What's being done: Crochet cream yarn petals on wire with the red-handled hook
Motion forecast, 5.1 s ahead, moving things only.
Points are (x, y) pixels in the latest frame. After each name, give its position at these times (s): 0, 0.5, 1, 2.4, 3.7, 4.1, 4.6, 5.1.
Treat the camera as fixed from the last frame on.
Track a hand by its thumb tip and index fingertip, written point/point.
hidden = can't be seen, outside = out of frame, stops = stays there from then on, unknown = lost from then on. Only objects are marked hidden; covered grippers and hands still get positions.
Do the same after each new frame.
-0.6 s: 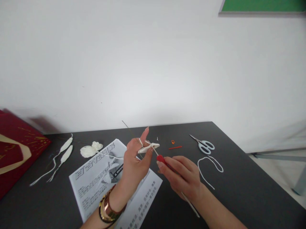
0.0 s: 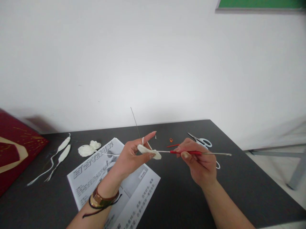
red-handled crochet hook: (187, 153) (175, 144) (175, 142) (183, 154) (185, 154) (180, 151) (170, 144) (170, 143)
cream crochet petal on wire, in progress: (149, 152) (151, 153) (151, 150) (145, 161) (146, 170) (147, 171) (152, 151) (149, 150)
left hand: (156, 154)/(157, 137) (157, 153)/(159, 136) (156, 149)/(157, 140) (147, 165)/(157, 147) (149, 178)/(163, 158) (151, 179)/(162, 162) (159, 152)/(160, 137) (157, 148)/(155, 133)
right hand: (182, 153)/(178, 152) (176, 137)/(173, 141) (175, 139)/(172, 140) (183, 157)/(179, 155) (185, 156)/(181, 157) (181, 148)/(178, 152) (171, 139)/(167, 141) (169, 140)/(166, 141)

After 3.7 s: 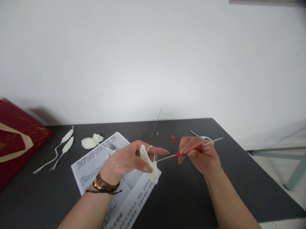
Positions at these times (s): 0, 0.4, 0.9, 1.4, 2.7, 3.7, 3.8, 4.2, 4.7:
red-handled crochet hook: (189, 150) (185, 147) (173, 140) (173, 139) (177, 144) (184, 144) (185, 144) (177, 139) (174, 137)
cream crochet petal on wire, in progress: (150, 164) (150, 165) (155, 145) (153, 145) (151, 143) (147, 150) (147, 151) (149, 148) (153, 142)
left hand: (153, 171)/(166, 153) (155, 172)/(166, 156) (162, 147)/(163, 133) (160, 143)/(159, 128) (157, 142)/(156, 126) (152, 153)/(160, 134) (151, 154)/(160, 137) (156, 151)/(161, 136) (160, 142)/(160, 130)
right hand: (189, 152)/(185, 153) (185, 144)/(182, 148) (175, 135)/(171, 137) (173, 136)/(169, 137) (173, 144)/(171, 143) (185, 143)/(181, 144) (186, 144)/(183, 145) (179, 135)/(175, 137) (174, 134)/(170, 135)

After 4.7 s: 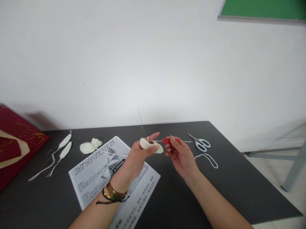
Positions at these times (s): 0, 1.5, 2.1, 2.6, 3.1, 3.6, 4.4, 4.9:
red-handled crochet hook: (171, 141) (171, 145) (174, 143) (187, 144) (188, 150) (170, 162) (174, 157) (176, 163)
cream crochet petal on wire, in progress: (152, 146) (154, 150) (154, 149) (155, 152) (152, 150) (150, 144) (156, 146) (155, 147)
left hand: (158, 145)/(158, 134) (158, 151)/(158, 133) (160, 150)/(157, 133) (162, 154)/(160, 138) (159, 152)/(158, 143) (155, 144)/(148, 130) (155, 144)/(153, 129) (154, 145)/(152, 128)
right hand: (172, 138)/(168, 139) (174, 140)/(170, 142) (177, 139)/(174, 140) (187, 143)/(184, 146) (182, 150)/(179, 150) (165, 163)/(157, 157) (170, 159)/(164, 155) (169, 159)/(164, 156)

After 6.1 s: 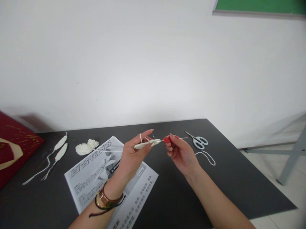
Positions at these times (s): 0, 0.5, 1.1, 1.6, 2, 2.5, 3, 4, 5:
red-handled crochet hook: (170, 139) (170, 140) (168, 156) (179, 146) (180, 147) (179, 145) (171, 140) (174, 147) (176, 142)
cream crochet petal on wire, in progress: (148, 144) (150, 145) (149, 144) (146, 148) (145, 155) (147, 159) (150, 147) (146, 152) (148, 159)
left hand: (153, 144)/(152, 130) (154, 145)/(144, 127) (153, 145)/(150, 130) (150, 150)/(150, 129) (147, 158)/(154, 138) (150, 164)/(157, 146) (154, 148)/(157, 133) (147, 155)/(154, 134) (152, 163)/(158, 148)
right hand: (171, 135)/(167, 139) (170, 137)/(167, 138) (165, 157)/(157, 153) (176, 146)/(172, 145) (180, 148)/(175, 148) (179, 142)/(176, 144) (171, 137)/(168, 137) (173, 148)/(170, 147) (177, 138)/(174, 141)

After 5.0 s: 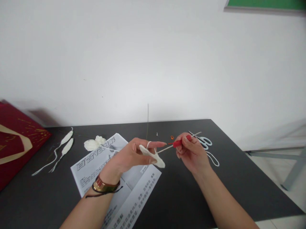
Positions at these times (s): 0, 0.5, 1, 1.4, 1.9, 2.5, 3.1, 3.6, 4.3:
red-handled crochet hook: (181, 141) (174, 139) (175, 142) (179, 142) (179, 144) (173, 139) (175, 139) (174, 141) (184, 145)
cream crochet petal on wire, in progress: (153, 156) (154, 143) (156, 146) (158, 144) (157, 143) (154, 144) (153, 145) (153, 145) (154, 159)
left hand: (157, 160)/(163, 146) (160, 143)/(155, 125) (153, 135)/(157, 131) (151, 137)/(156, 132) (159, 142)/(156, 126) (159, 143)/(157, 129) (158, 145)/(159, 138) (156, 144)/(156, 129) (160, 160)/(164, 145)
right hand: (183, 137)/(179, 140) (175, 138)/(173, 136) (166, 143)/(170, 139) (169, 142)/(173, 140) (168, 143)/(173, 142) (175, 136)/(170, 136) (175, 138)/(170, 138) (175, 140)/(170, 139) (185, 141)/(179, 147)

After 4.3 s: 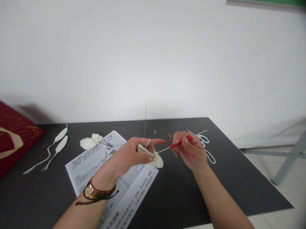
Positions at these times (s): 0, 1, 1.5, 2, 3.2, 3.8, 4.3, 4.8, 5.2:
red-handled crochet hook: (181, 142) (170, 164) (172, 154) (164, 155) (188, 144) (171, 136) (174, 139) (175, 145) (179, 142)
cream crochet petal on wire, in progress: (151, 156) (147, 144) (147, 139) (147, 137) (152, 155) (151, 141) (151, 140) (147, 139) (145, 143)
left hand: (157, 157)/(162, 142) (151, 145)/(153, 144) (152, 138)/(145, 123) (150, 136)/(146, 124) (157, 157)/(162, 138) (156, 142)/(157, 127) (156, 141)/(154, 125) (150, 138)/(150, 122) (147, 144)/(151, 125)
right hand: (183, 138)/(177, 145) (162, 163)/(154, 156) (166, 152)/(161, 148) (161, 158)/(154, 152) (189, 141)/(182, 144) (173, 131)/(169, 133) (172, 139)/(168, 136) (171, 145)/(166, 141) (179, 143)/(174, 140)

